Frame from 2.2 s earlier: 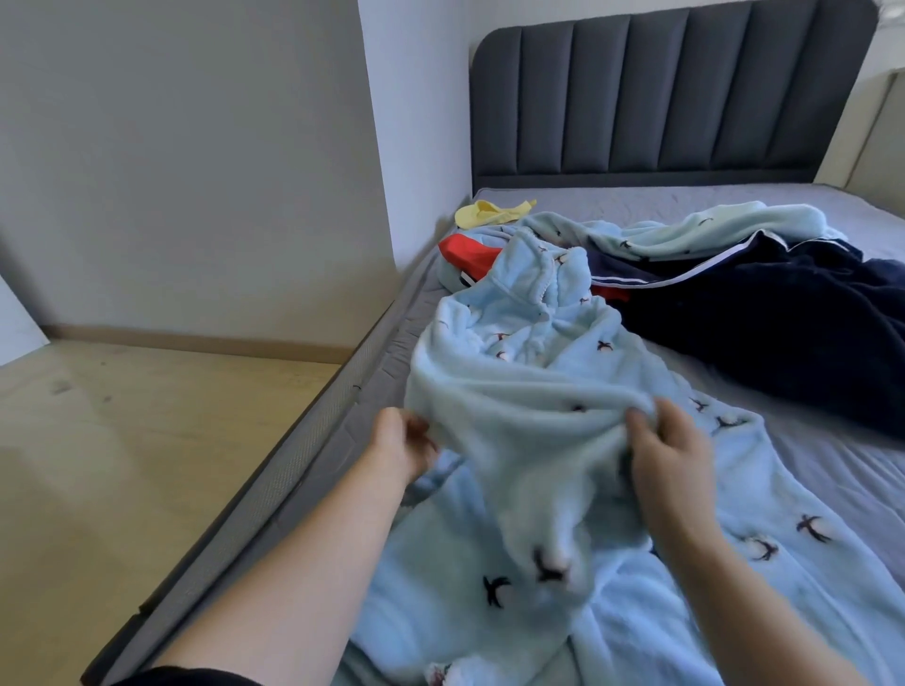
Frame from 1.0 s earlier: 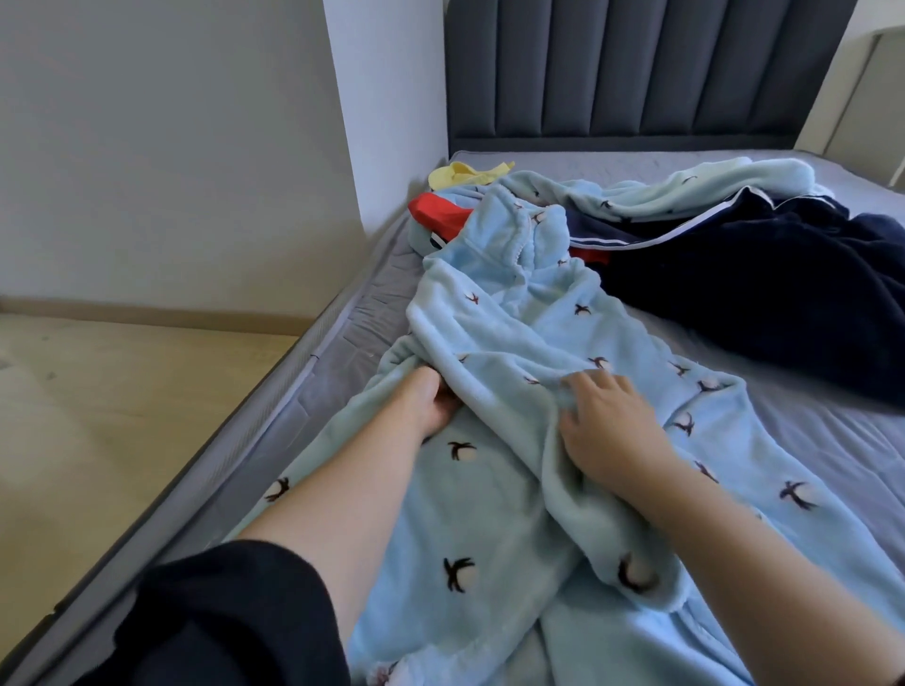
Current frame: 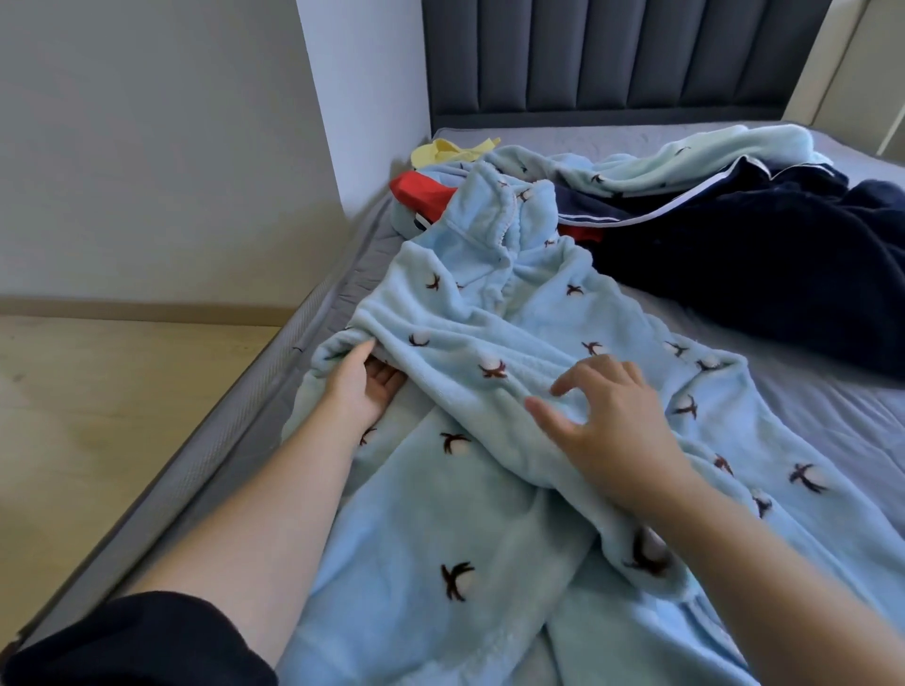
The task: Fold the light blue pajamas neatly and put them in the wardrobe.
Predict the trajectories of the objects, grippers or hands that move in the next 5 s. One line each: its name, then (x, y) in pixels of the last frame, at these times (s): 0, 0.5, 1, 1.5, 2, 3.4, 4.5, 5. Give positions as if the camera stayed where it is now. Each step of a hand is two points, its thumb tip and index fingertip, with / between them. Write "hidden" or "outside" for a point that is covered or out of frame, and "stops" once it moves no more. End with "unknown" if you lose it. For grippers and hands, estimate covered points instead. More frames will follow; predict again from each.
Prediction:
light blue fleece pajama top: (523, 431) (522, 435) (530, 450) (526, 462) (527, 438) (519, 467) (495, 452) (482, 431)
left hand: (374, 336)/(392, 332) (377, 357)/(378, 341) (437, 381)/(413, 359) (709, 576)/(625, 435) (671, 456)/(661, 451) (713, 551)/(743, 507) (431, 347)/(422, 321) (333, 379)/(318, 390)
right hand: (528, 404)/(546, 380) (569, 388)/(566, 399) (637, 430)/(592, 430) (675, 480)/(657, 455) (772, 381)/(726, 376) (771, 489)/(762, 491) (482, 368)/(481, 335) (491, 364)/(501, 338)

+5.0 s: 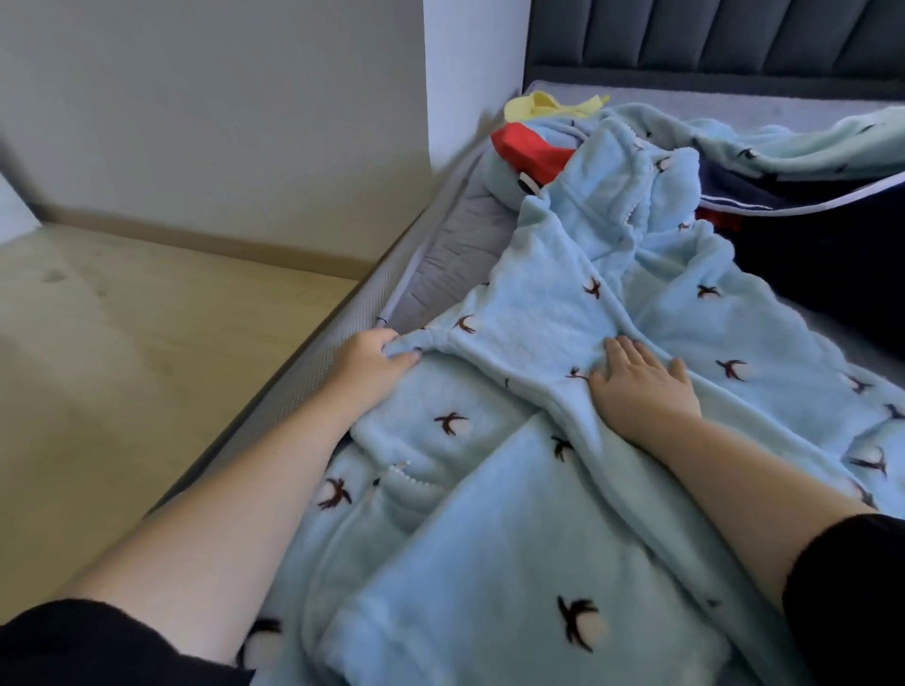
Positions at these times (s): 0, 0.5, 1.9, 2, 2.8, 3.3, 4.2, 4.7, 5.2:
light blue fleece pajama top: (580, 438) (602, 458) (623, 427) (619, 420) (608, 374) (622, 380) (654, 501) (658, 498) (632, 460)
left hand: (417, 352)/(402, 363) (373, 508)/(382, 505) (590, 339)/(574, 306) (578, 328)/(564, 293) (540, 236)/(502, 245) (528, 257)/(535, 250) (620, 346)/(582, 354) (630, 327)/(624, 281) (619, 312)/(592, 300)
right hand: (600, 363)/(610, 333) (450, 424)/(456, 389) (694, 372)/(707, 344) (690, 365)/(711, 330) (687, 238)/(680, 258) (725, 287)/(728, 288) (730, 402)/(746, 442) (773, 381)/(768, 388) (757, 322)/(764, 375)

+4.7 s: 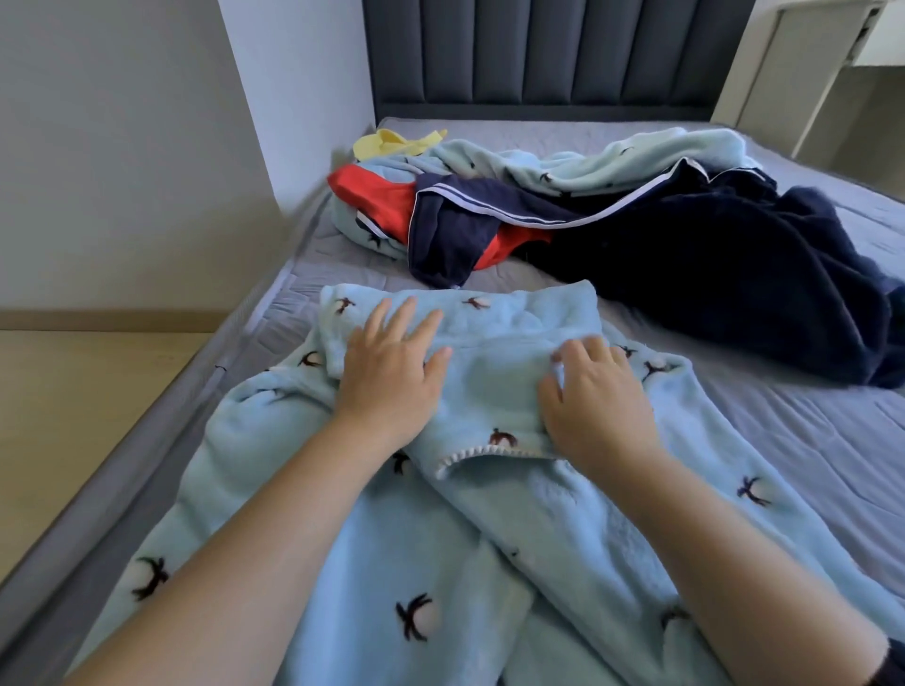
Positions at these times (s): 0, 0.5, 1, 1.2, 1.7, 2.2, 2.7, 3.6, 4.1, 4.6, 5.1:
light blue fleece pajama top: (488, 488) (475, 458) (473, 466) (473, 457) (473, 446) (488, 416) (501, 423) (506, 480) (503, 481) (487, 472) (484, 487)
left hand: (442, 344)/(435, 304) (441, 331)/(423, 322) (412, 354)/(391, 312) (403, 360)/(394, 328) (383, 351)/(375, 322) (343, 246)/(352, 217) (338, 349)/(350, 315) (379, 584)/(337, 555) (478, 394)/(453, 346) (268, 417)/(239, 491) (344, 420)/(335, 467)
right hand: (552, 368)/(554, 374) (546, 320)/(560, 362) (467, 326)/(502, 308) (499, 345)/(506, 326) (533, 331)/(532, 327) (601, 250)/(595, 224) (634, 331)/(641, 306) (678, 554)/(653, 519) (604, 547)/(604, 516) (446, 458)/(449, 393) (449, 450)/(451, 388)

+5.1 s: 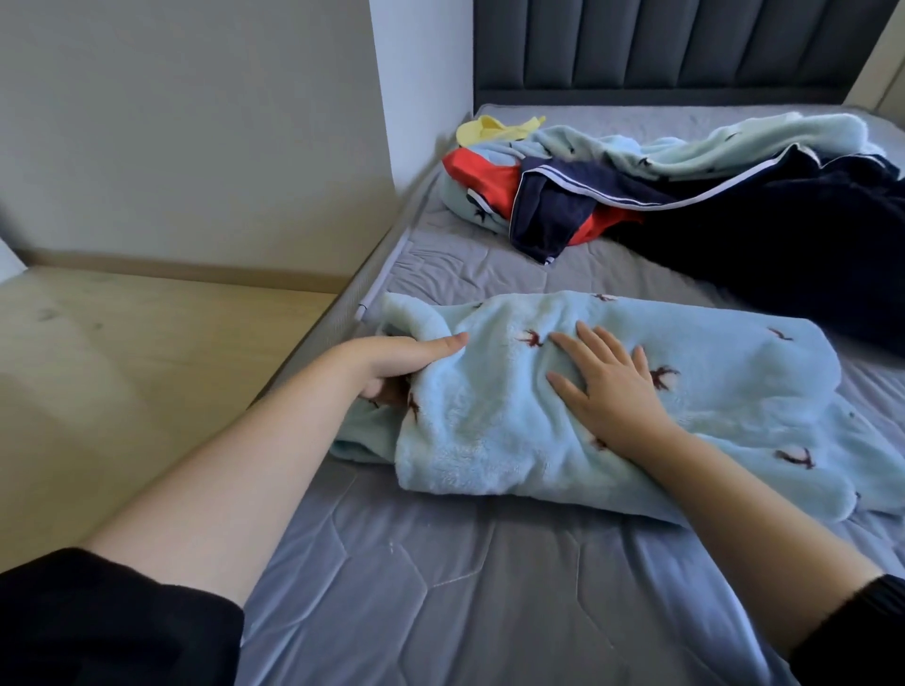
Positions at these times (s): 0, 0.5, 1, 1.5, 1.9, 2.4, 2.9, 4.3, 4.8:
light blue fleece pajama top: (573, 403) (579, 400) (592, 408) (539, 398) (554, 401) (539, 392) (530, 395) (541, 395) (599, 386)
left hand: (472, 338)/(455, 380) (437, 361)/(402, 372) (555, 338)/(540, 300) (637, 356)/(625, 314) (629, 346)/(617, 309) (639, 356)/(627, 311) (635, 357)/(627, 313) (694, 372)/(674, 321) (705, 360)/(688, 314)
right hand: (548, 370)/(551, 328) (548, 363)/(558, 318) (708, 362)/(714, 351) (821, 372)/(819, 384) (741, 426)/(730, 420) (800, 412)/(806, 416) (717, 370)/(714, 350) (805, 330)/(754, 372) (828, 316)/(818, 321)

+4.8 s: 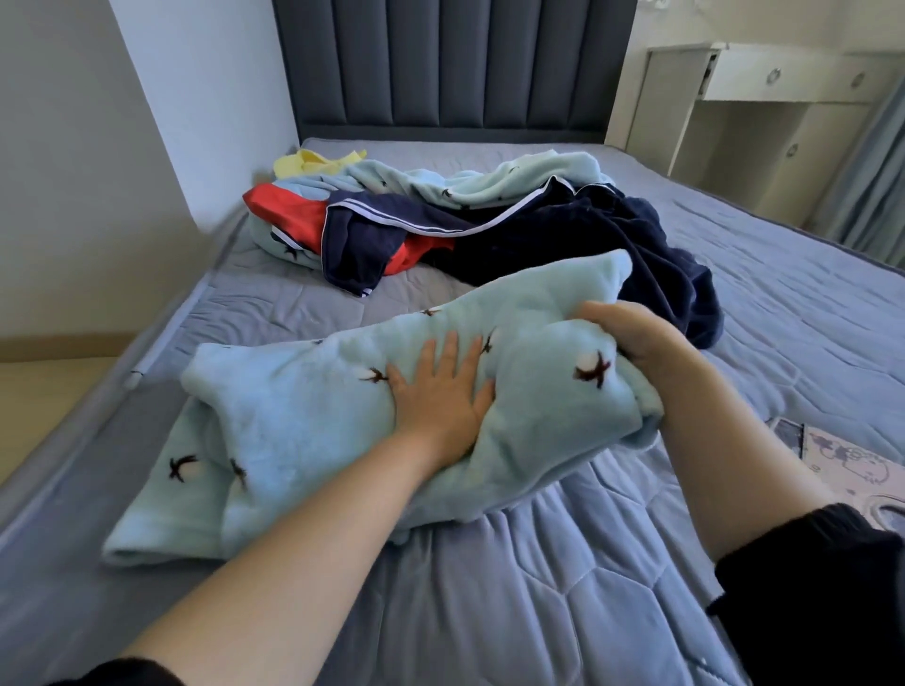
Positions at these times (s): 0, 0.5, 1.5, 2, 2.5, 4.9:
light blue fleece pajama top: (403, 417) (443, 387) (338, 400) (354, 409) (376, 404) (370, 415)
left hand: (488, 374)/(476, 332) (478, 381)/(491, 372) (270, 378)/(281, 377) (322, 322)/(313, 292) (336, 313)/(332, 281) (309, 400)/(310, 404)
right hand: (568, 321)/(566, 325) (542, 228)/(507, 269) (379, 363)/(364, 327) (420, 380)/(401, 341) (378, 289)/(368, 261) (341, 355)/(362, 323)

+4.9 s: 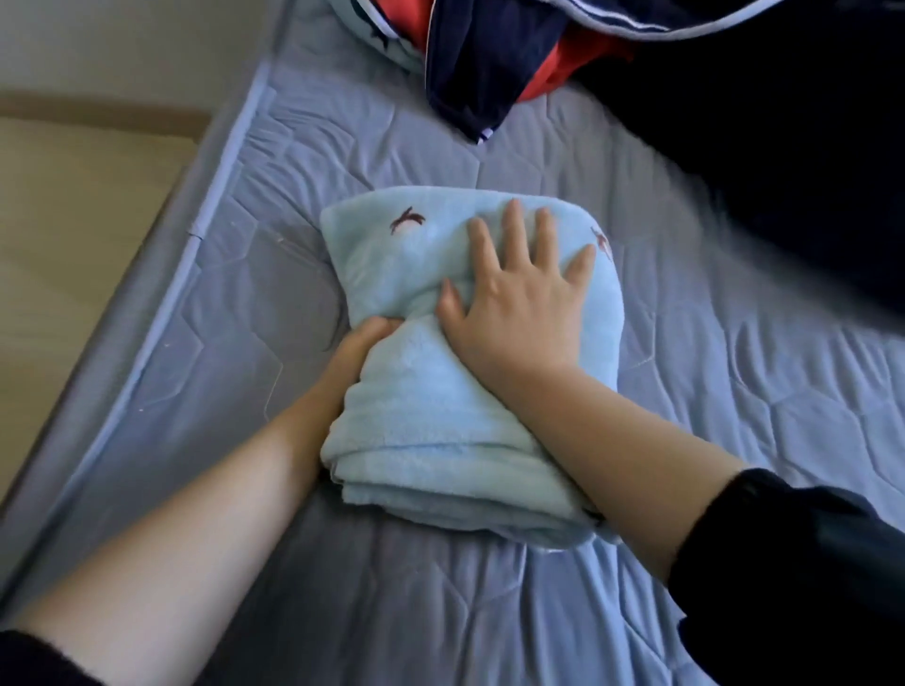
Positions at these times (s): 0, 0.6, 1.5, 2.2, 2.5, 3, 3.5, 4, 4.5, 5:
left hand: (399, 316)/(400, 326) (399, 340)/(392, 348) unknown
right hand: (449, 280)/(481, 220) (458, 305)/(472, 257) unknown

